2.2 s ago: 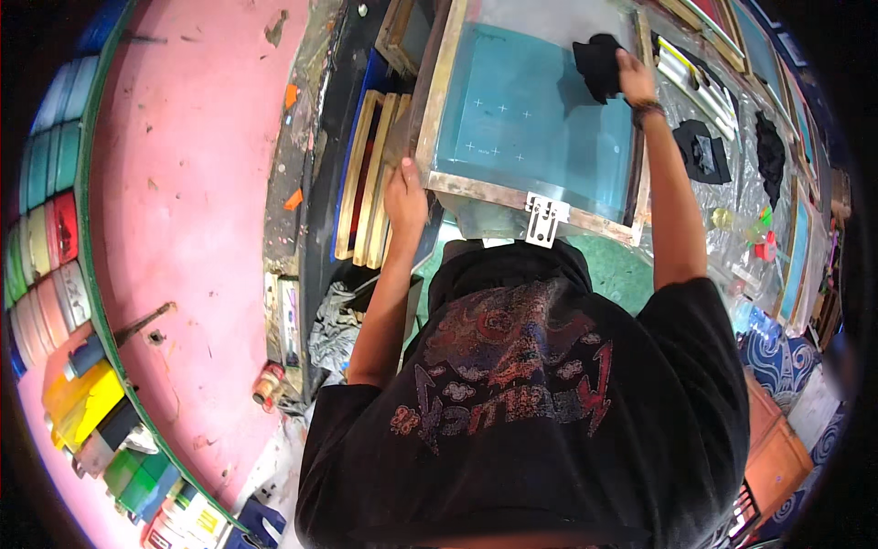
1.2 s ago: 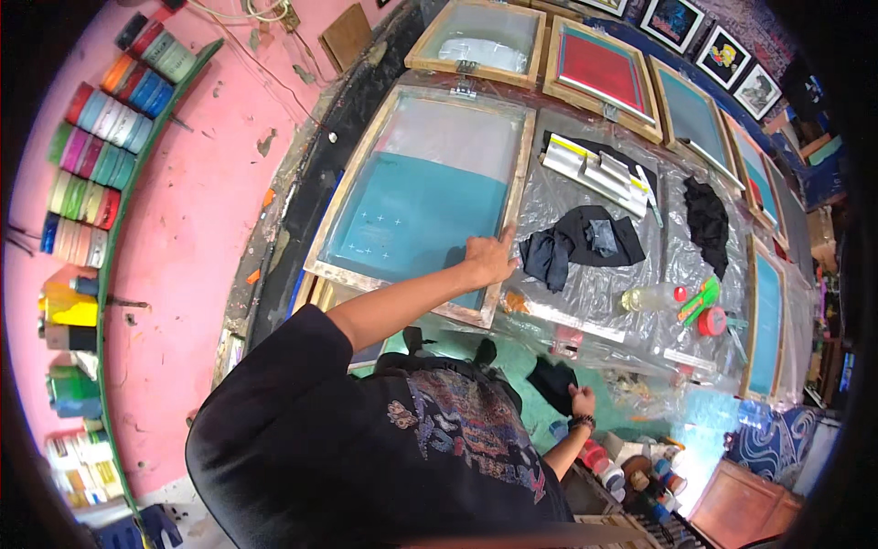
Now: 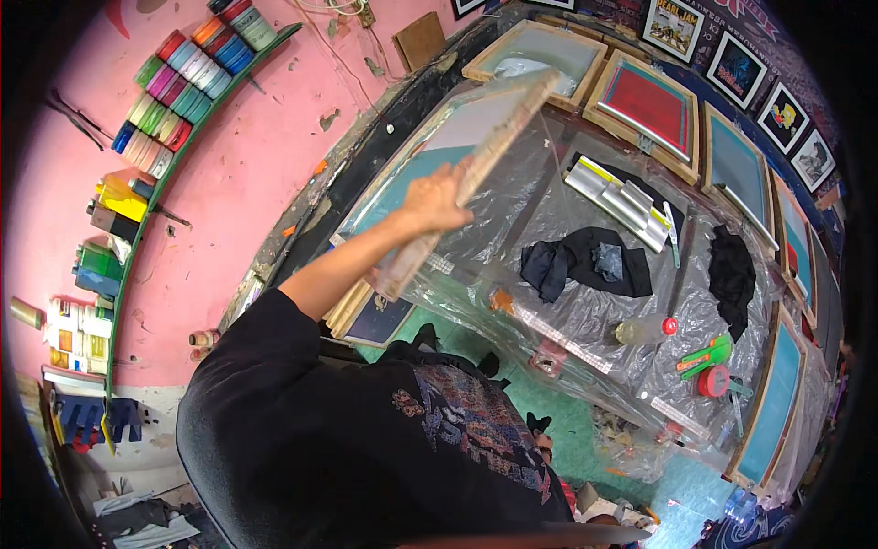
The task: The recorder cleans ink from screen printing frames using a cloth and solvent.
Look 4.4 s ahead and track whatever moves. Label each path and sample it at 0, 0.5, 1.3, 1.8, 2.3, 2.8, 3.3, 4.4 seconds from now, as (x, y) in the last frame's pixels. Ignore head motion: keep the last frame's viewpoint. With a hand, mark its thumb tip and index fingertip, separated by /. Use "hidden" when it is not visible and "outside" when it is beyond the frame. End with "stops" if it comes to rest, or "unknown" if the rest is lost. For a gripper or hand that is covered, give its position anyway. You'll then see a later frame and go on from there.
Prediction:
wooden screen frame with teal mesh: (439, 167) (378, 132) (339, 165) (336, 171) (333, 170) (336, 172) (338, 169) (339, 162)
black wiping cloth: (538, 424) (513, 379) (441, 256) (388, 211) (401, 193) (364, 195) (389, 198) (384, 172)
left hand: (464, 213)/(463, 152) (355, 93)/(359, 64) (296, 99)/(306, 86) (296, 99)/(304, 94) (288, 94)/(295, 96) (288, 95)/(296, 97) (286, 94)/(294, 95) (298, 81)/(302, 103)
right hand: (532, 422)/(540, 421) (521, 428)/(531, 422) (447, 255)/(448, 251) (345, 228)/(365, 222) (349, 209)/(371, 204) (318, 217)/(346, 206) (331, 217)/(357, 206) (330, 185)/(363, 172)

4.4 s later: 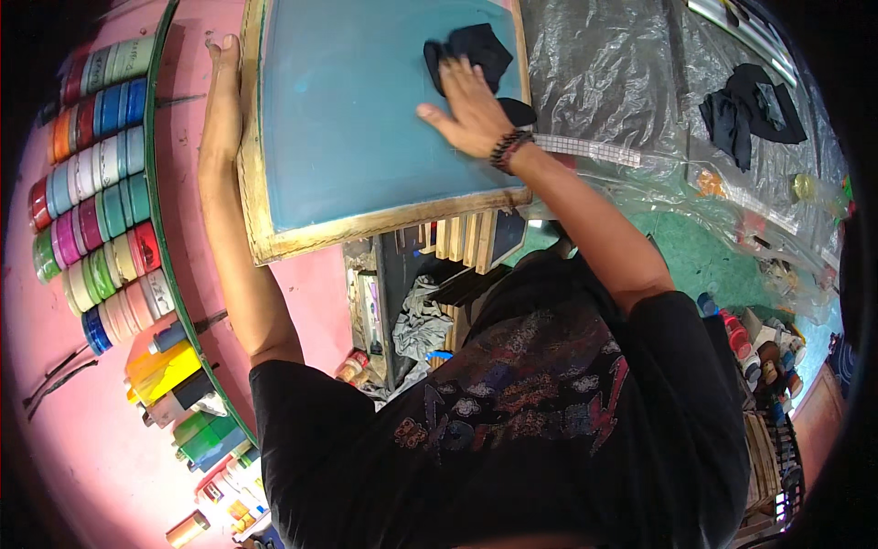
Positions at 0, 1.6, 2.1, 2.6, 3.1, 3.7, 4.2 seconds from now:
wooden screen frame with teal mesh: (388, 85) (393, 70) (353, 88) (418, 6) outside (590, 12) outside
black wiping cloth: (471, 60) (547, 94) (599, 84) stops
left hand: (237, 13)/(271, 46) (225, 33)/(263, 38) (265, 34)/(239, 4) outside (411, 57)/(420, 55) (518, 147)/(548, 151) (494, 151)/(511, 143)
right hand: (416, 123)/(444, 76) (549, 89)/(551, 79) (726, 112)/(711, 25) unknown

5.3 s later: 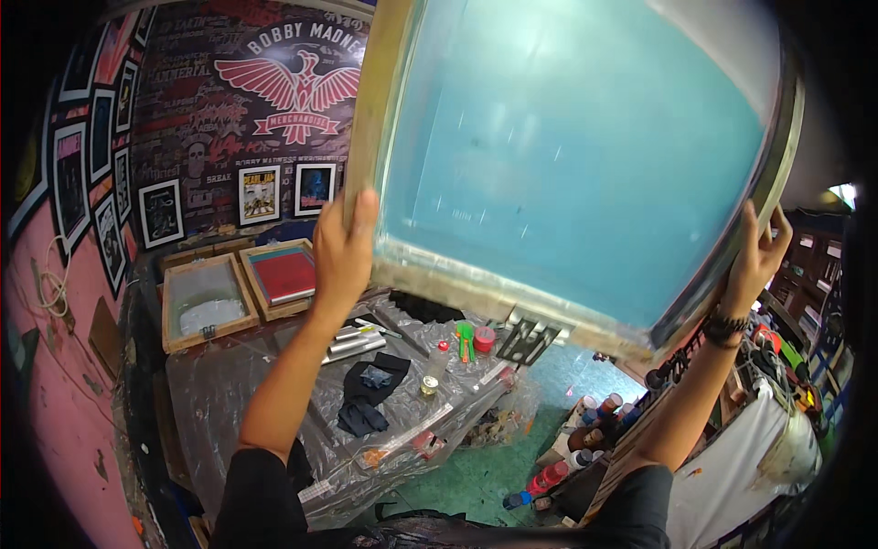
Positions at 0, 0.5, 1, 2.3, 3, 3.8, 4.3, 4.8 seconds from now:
wooden screen frame with teal mesh: (583, 124) (619, 73) (621, 95) (629, 115) (560, 291) (521, 350) (548, 402) (560, 381)
left hand: (366, 195)/(364, 203) (418, 34)/(409, 67) (441, 62)/(429, 95) (456, 87)/(443, 120) (425, 375)/(401, 343) (411, 435)/(397, 423) (458, 433)/(440, 422) (494, 399)/(473, 399)
right hand: (749, 209)/(766, 201) (801, 148)/(811, 147) (802, 170)/(814, 164) (790, 185)/(804, 182) (759, 314)/(783, 315) (652, 382)/(672, 366) (626, 438)/(636, 434) (619, 423)/(626, 419)

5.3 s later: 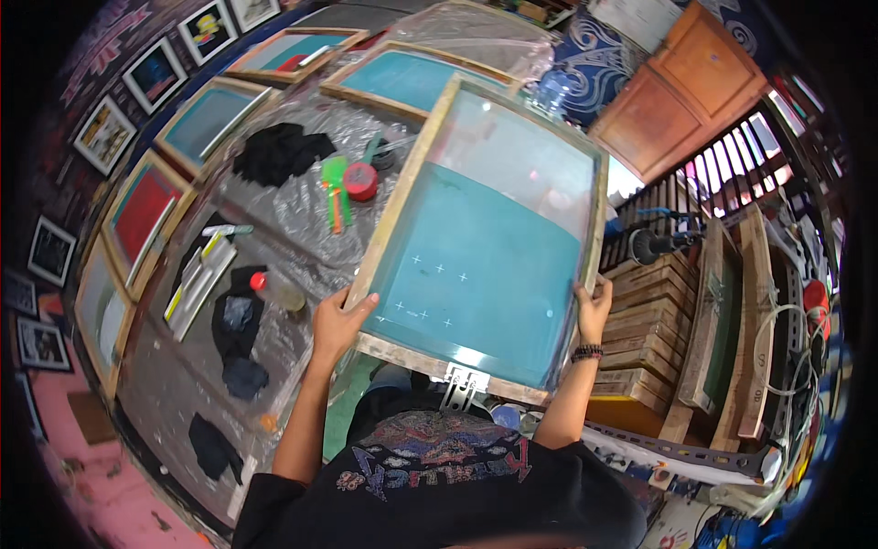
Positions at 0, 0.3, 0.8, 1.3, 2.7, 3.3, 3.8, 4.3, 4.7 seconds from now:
wooden screen frame with teal mesh: (491, 233) (511, 186) (514, 114) (484, 66) (433, 76) (433, 81) stops
left hand: (377, 298)/(366, 289) (399, 235)/(389, 233) (428, 156)/(414, 161) (459, 118)/(435, 129) (468, 122)/(451, 143) (472, 126)/(452, 143) (470, 124)/(452, 143) (456, 151)/(461, 163) (460, 183)/(457, 190)
right hand: (580, 284)/(592, 276) (599, 245)/(610, 239) (614, 179)/(625, 173) (559, 85)/(563, 78) (467, 59)/(462, 53) (464, 62)/(459, 56) (462, 61)/(457, 55) (544, 58)/(540, 63) (535, 108)/(526, 111)

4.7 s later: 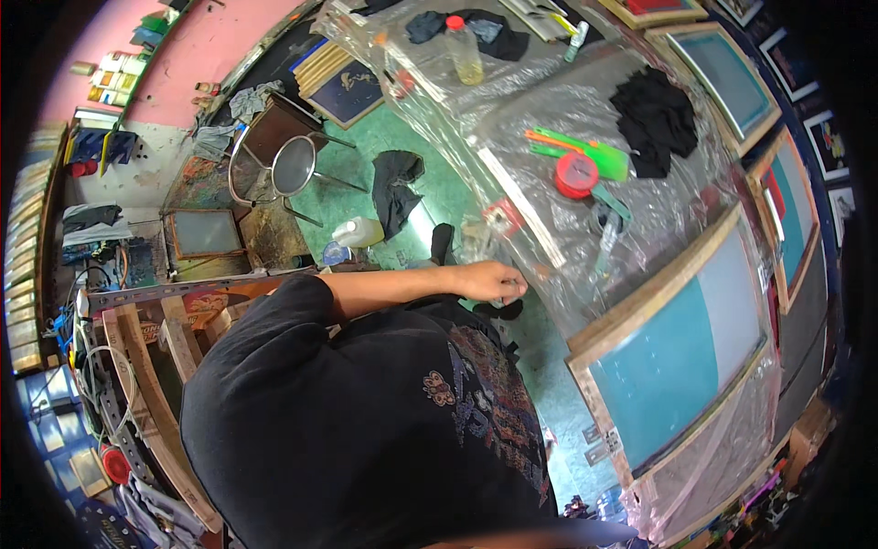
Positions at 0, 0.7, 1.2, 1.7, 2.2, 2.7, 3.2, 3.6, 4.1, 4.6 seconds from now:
black wiping cloth: outside outside outside outside outside outside outside (393, 11) (438, 20) (461, 45)
left hand: (522, 291)/(522, 289) (418, 160)/(426, 165) (404, 158)/(411, 164) (380, 121)/(388, 126) (336, 62)/(342, 68) (343, 43)/(346, 51) (376, 8)/(380, 4) (388, 16)/(392, 12) outside outside
right hand: (597, 477)/(602, 466) (599, 353)/(603, 342) (549, 347)/(552, 338) (476, 354)/(482, 347) (410, 250)/(419, 245) (408, 212)/(415, 217) (431, 192)/(428, 198) (402, 167)/(403, 173) (361, 103)/(354, 119) outside

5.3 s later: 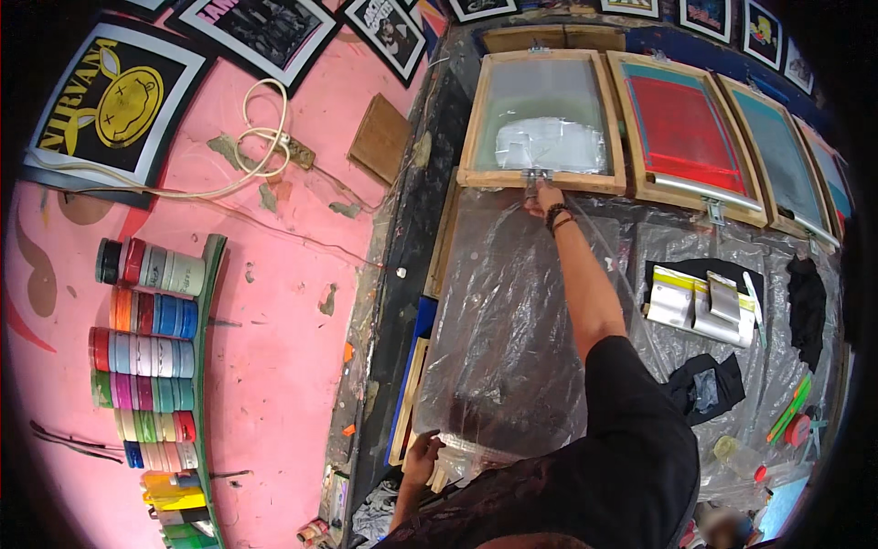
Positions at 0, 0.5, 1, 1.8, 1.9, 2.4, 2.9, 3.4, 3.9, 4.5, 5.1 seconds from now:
wooden screen frame with white patch: (542, 119) (534, 128) (545, 158) (507, 169) (496, 188) (444, 349) (497, 376) (512, 363) (518, 353) (516, 363) (511, 375)
left hand: (438, 440)/(439, 431) (398, 260)/(400, 259) (431, 198)/(432, 217) (389, 241)/(382, 235) (377, 296)/(374, 283) (370, 430)/(369, 423) (405, 431)/(402, 424) (423, 415)/(412, 408) (424, 408)/(422, 405) (425, 413)/(423, 412) (418, 412)/(415, 403)
right hand: (538, 176)/(530, 190) (515, 169)/(506, 188) (519, 216)/(514, 247) (599, 250)/(639, 216) (595, 293)/(641, 251) (539, 447)/(579, 416) (568, 468)/(606, 448) (581, 451)/(619, 430) (590, 437)/(629, 420) (600, 437)/(629, 421) (583, 448)/(613, 431)

